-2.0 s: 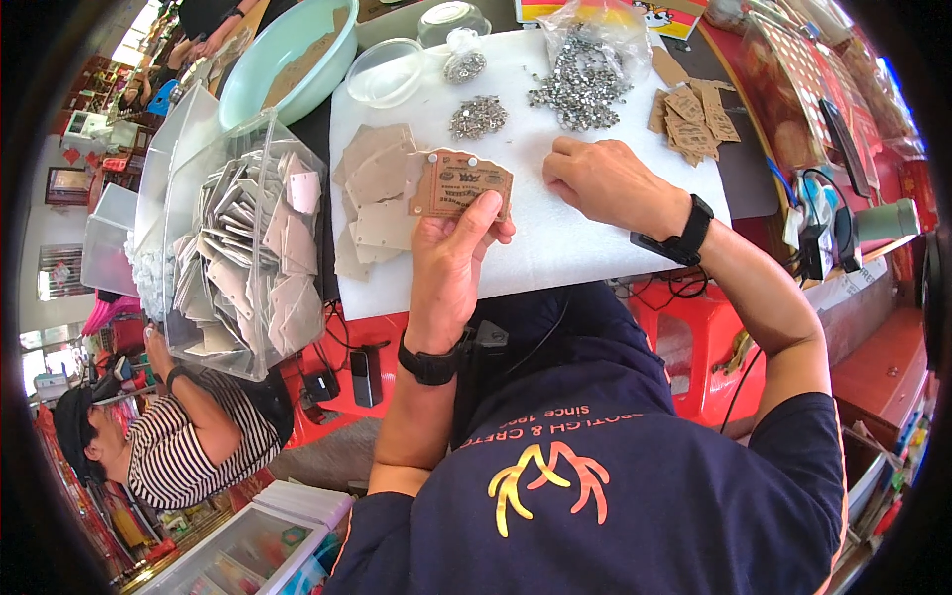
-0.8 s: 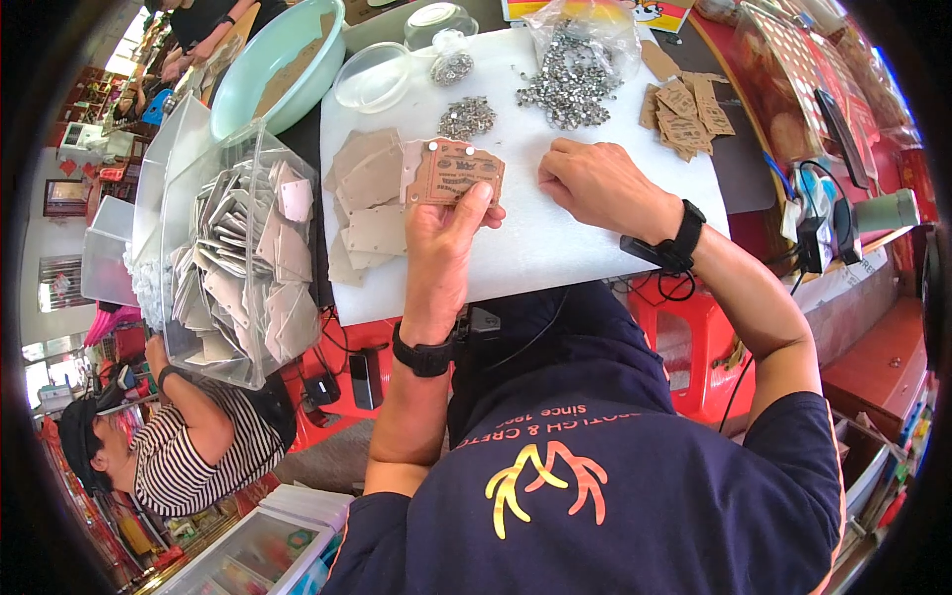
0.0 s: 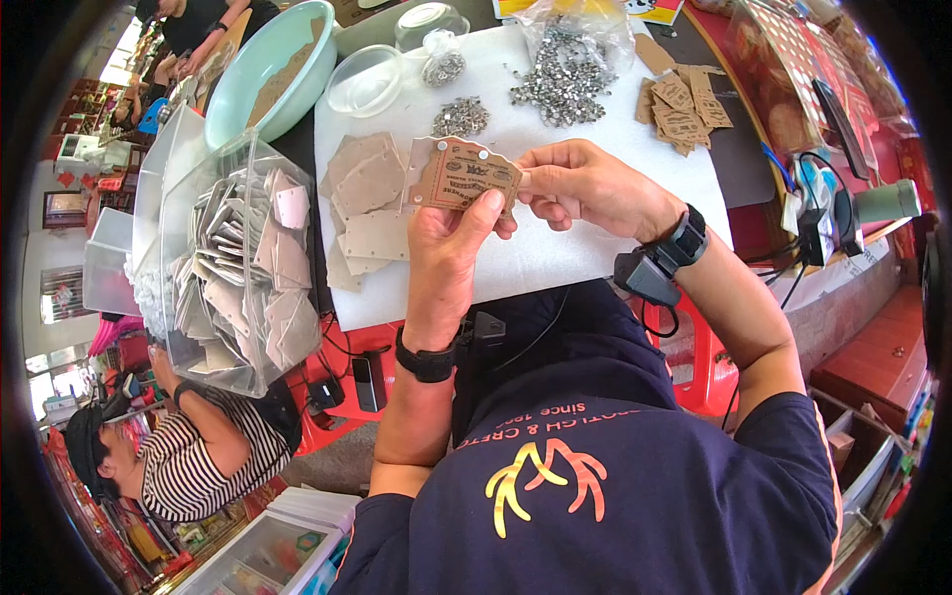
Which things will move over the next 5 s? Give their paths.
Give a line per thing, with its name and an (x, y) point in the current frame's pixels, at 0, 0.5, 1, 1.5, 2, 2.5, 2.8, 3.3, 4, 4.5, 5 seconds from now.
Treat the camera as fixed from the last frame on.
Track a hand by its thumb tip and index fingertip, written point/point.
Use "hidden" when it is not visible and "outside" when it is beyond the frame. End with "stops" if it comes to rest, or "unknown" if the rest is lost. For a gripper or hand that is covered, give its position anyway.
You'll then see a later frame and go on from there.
left hand: (493, 194)/(498, 174) (488, 191)/(495, 176) (488, 192)/(495, 178) (493, 192)/(497, 180) (496, 188)/(502, 179) (502, 185)/(496, 169) (498, 188)/(500, 174) (493, 193)/(503, 182) (498, 175)/(499, 162) (489, 183)/(492, 164) (473, 206)/(488, 203)
right hand: (520, 178)/(510, 194) (520, 174)/(507, 190) (519, 174)/(506, 192) (518, 173)/(504, 191) (527, 165)/(508, 187) (526, 164)/(510, 190) (528, 167)/(503, 188) (519, 174)/(507, 198) (517, 166)/(505, 169) (515, 169)/(506, 158) (500, 213)/(498, 202)

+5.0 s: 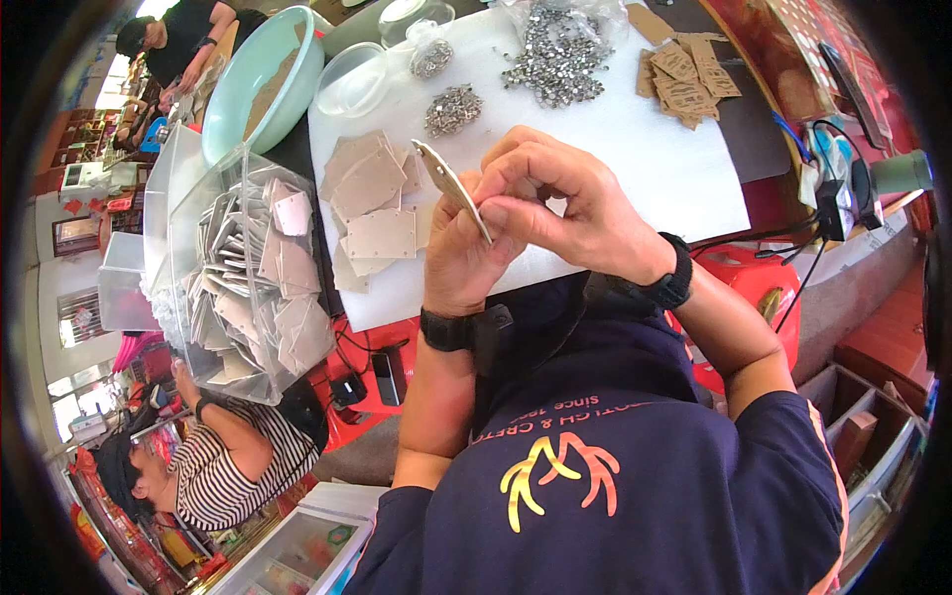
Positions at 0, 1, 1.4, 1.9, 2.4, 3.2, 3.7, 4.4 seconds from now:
riveted brown and grey card assembly: (451, 189) (408, 220) (416, 208) (434, 183) (445, 174) (474, 192) (508, 194) (492, 190)
left hand: (466, 201)/(482, 196) (420, 266)/(441, 257) (435, 254)/(446, 238) (466, 210)/(468, 179) (492, 182)/(484, 165) (509, 200)/(490, 172) (537, 211)/(536, 191) (525, 207)/(522, 179)
right hand: (493, 207)/(490, 195) (460, 269)/(450, 251) (467, 254)/(461, 240) (506, 214)/(491, 195) (515, 169)/(499, 169) (525, 177)/(526, 186) (581, 132)/(585, 130) (544, 100)/(544, 96)

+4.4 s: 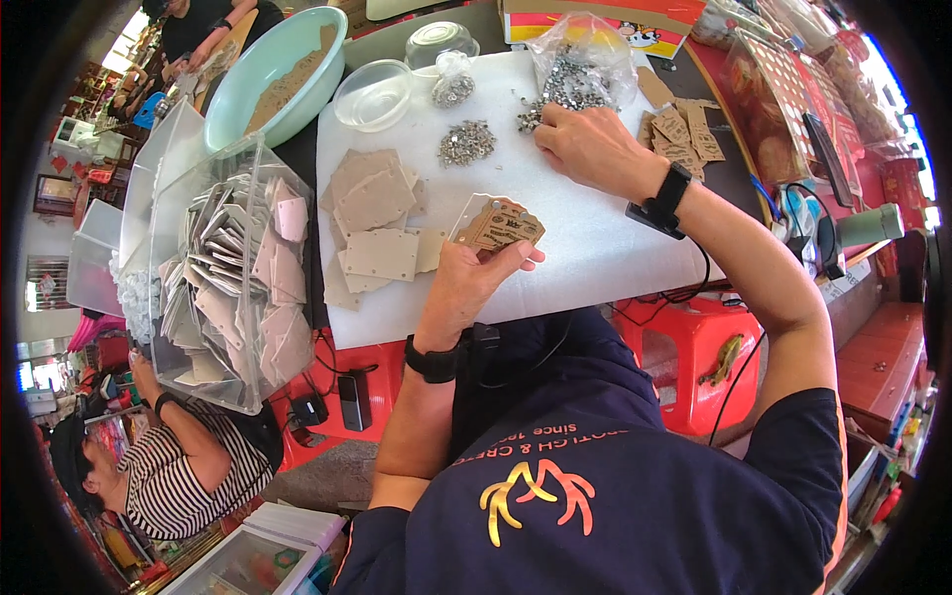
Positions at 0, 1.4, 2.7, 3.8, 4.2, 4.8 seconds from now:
riveted brown and grey card assembly: (497, 225) (459, 207) (476, 200) (496, 210) (525, 210) (723, 205)
left hand: (526, 245)/(525, 218) (491, 213)/(488, 194) (510, 199)/(494, 174) (527, 221)/(520, 199) (544, 233)/(542, 214) (541, 233)/(544, 213)
right hand: (551, 147)/(551, 143) (564, 198)/(571, 194) (527, 205)/(530, 198) (543, 217)/(543, 221) (573, 223)/(568, 229) (746, 209)/(745, 218)

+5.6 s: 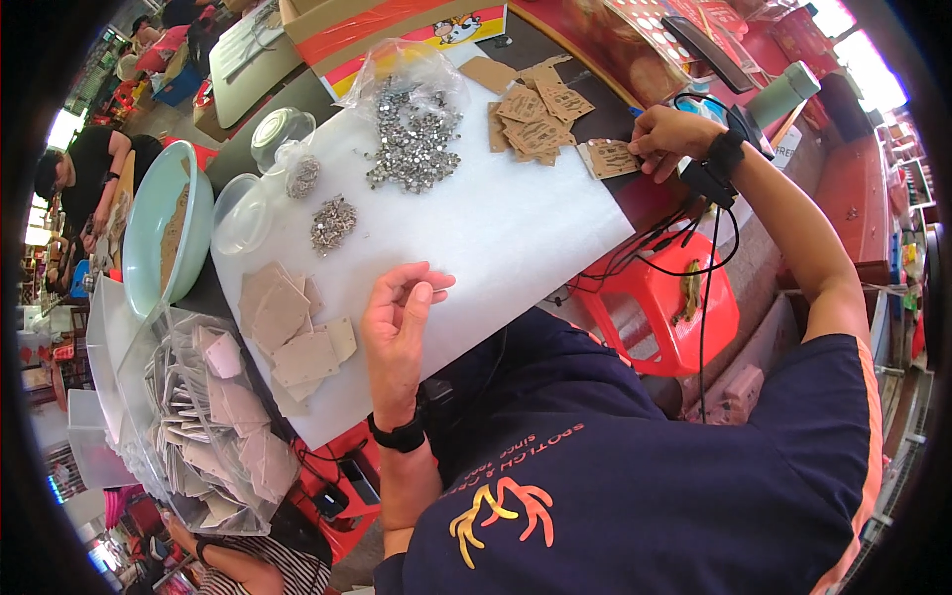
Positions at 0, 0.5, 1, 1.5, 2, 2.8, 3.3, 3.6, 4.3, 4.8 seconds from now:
riveted brown and grey card assembly: (610, 158) (611, 151) (588, 113) hidden hidden hidden hidden hidden hidden hidden
brown printed card with holes: hidden hidden hidden hidden (529, 120) (438, 260) (361, 381) (391, 414) (392, 418) (448, 424)
left hand: (424, 289)/(427, 267) outside outside outside outside (425, 317)/(430, 276) (353, 389)/(356, 355) (386, 420)/(389, 387) (393, 425)/(403, 392) (434, 423)/(456, 409)
right hand: (632, 147)/(640, 152) (624, 152)/(616, 130) (607, 92)/(601, 87) outside (526, 115)/(530, 95) (482, 256)/(480, 258) (405, 301)/(411, 301) (353, 329)/(358, 319) (353, 314)/(358, 304) (377, 272)/(390, 272)

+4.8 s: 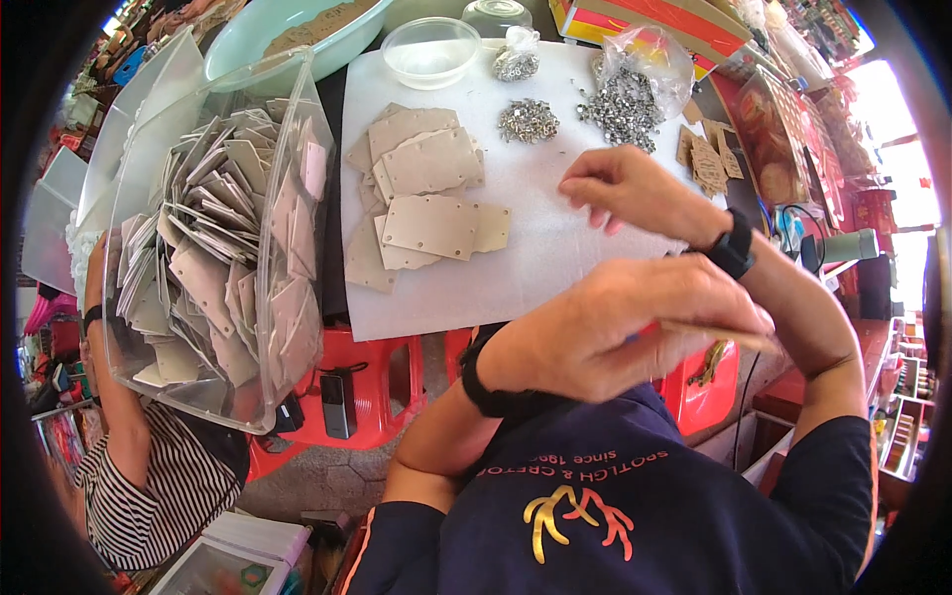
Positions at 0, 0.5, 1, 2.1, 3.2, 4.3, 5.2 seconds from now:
brown printed card with holes: (717, 335) (562, 242) (516, 275) (423, 300) (561, 242) (586, 216) (594, 251)
grey card with holes: (430, 226) (430, 226) (430, 226) (479, 210) (601, 218) (594, 220) (602, 254)
left hand: (696, 332)/(738, 321) (564, 248)/(583, 224) (508, 283)/(531, 254) (410, 307)/(414, 260) (557, 246)/(553, 211) (572, 223)/(588, 197) (577, 229)/(588, 214)
right hand: (568, 188)/(566, 198) (577, 155)/(578, 152) (563, 155)/(564, 148) (526, 205)/(508, 192) (647, 217)/(626, 227) (600, 262)/(616, 214) (639, 233)/(623, 218)

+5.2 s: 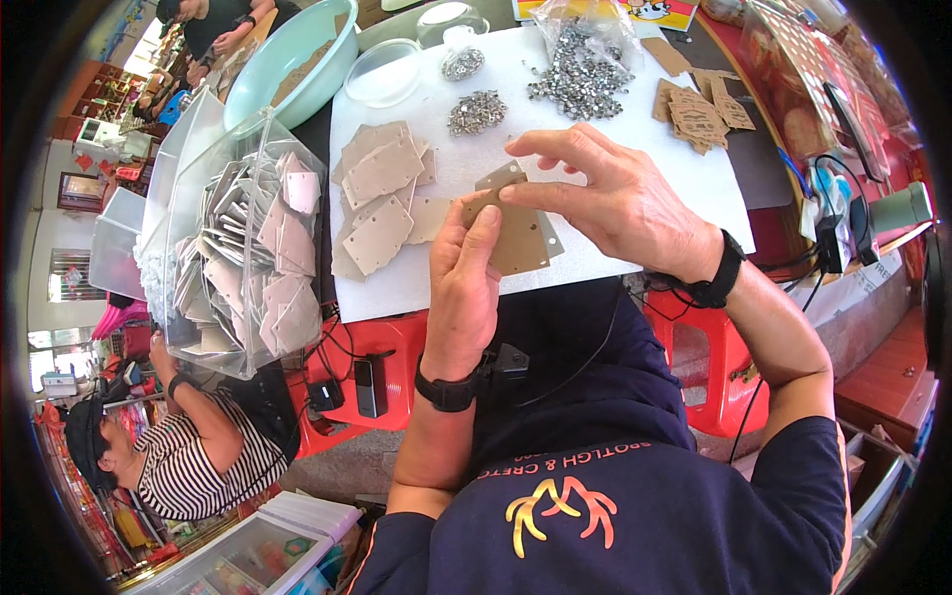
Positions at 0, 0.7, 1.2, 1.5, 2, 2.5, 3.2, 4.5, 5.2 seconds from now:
brown printed card with holes: (510, 226) (540, 210) (540, 187) (521, 198) (512, 204) (532, 217) (547, 189) (540, 211) (538, 210)
grey card with holes: (524, 228) (497, 206) (508, 204) (510, 203) (509, 204) (531, 218) (534, 189) (529, 209) (527, 209)
left hand: (487, 207)/(507, 190) (482, 214)/(483, 185) (491, 212)/(461, 167) (489, 210)/(468, 164) (493, 213)/(475, 166) (507, 217)/(503, 179) (509, 208)/(510, 186) (501, 213)/(498, 188) (512, 200)/(512, 186)
right hand: (566, 200)/(527, 187) (602, 221)/(596, 207) (590, 196)/(584, 193) (567, 203)/(563, 197) (560, 214)/(566, 206) (550, 170)/(548, 178) (578, 152)/(561, 169) (584, 181)/(558, 198) (572, 188)/(532, 197)

